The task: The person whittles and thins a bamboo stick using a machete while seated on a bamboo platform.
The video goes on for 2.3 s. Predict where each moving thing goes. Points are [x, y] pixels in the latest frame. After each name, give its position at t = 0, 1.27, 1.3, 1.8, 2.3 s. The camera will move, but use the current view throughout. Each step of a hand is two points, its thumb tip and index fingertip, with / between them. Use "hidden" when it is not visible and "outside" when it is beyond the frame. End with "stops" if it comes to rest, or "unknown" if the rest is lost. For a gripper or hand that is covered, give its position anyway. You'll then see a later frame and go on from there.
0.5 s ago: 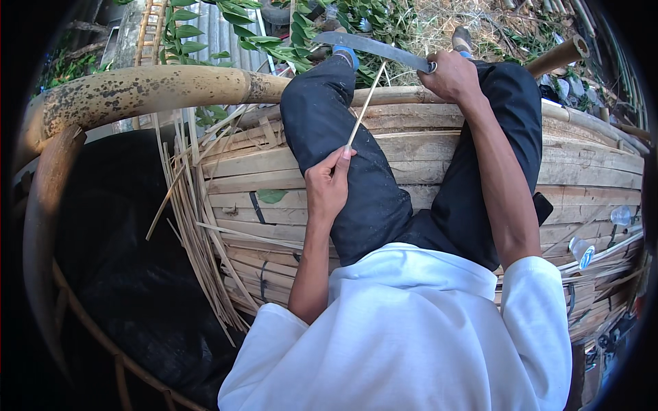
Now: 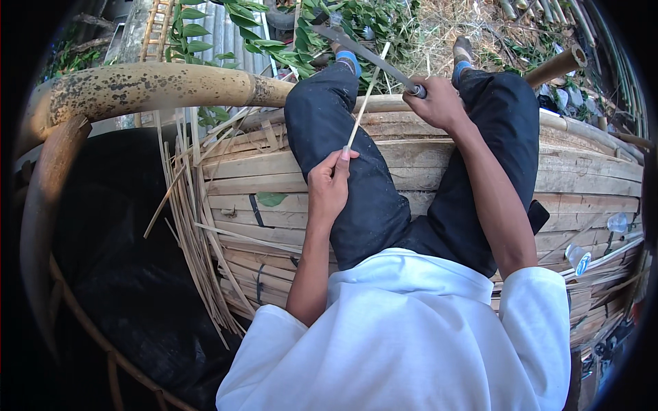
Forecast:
steel machete: [374, 59] [432, 54] [433, 54] [359, 95] [376, 64]
thin pale bamboo stick: [367, 99] [386, 110] [380, 106] [379, 104] [372, 105]
left hand: [347, 148]/[354, 154] [360, 164]/[360, 164] [358, 162]/[359, 162] [356, 153]/[355, 149] [355, 153]/[350, 150]
right hand: [407, 90]/[411, 88] [429, 69]/[441, 75] [429, 66]/[438, 74] [408, 106]/[406, 94] [424, 83]/[430, 82]

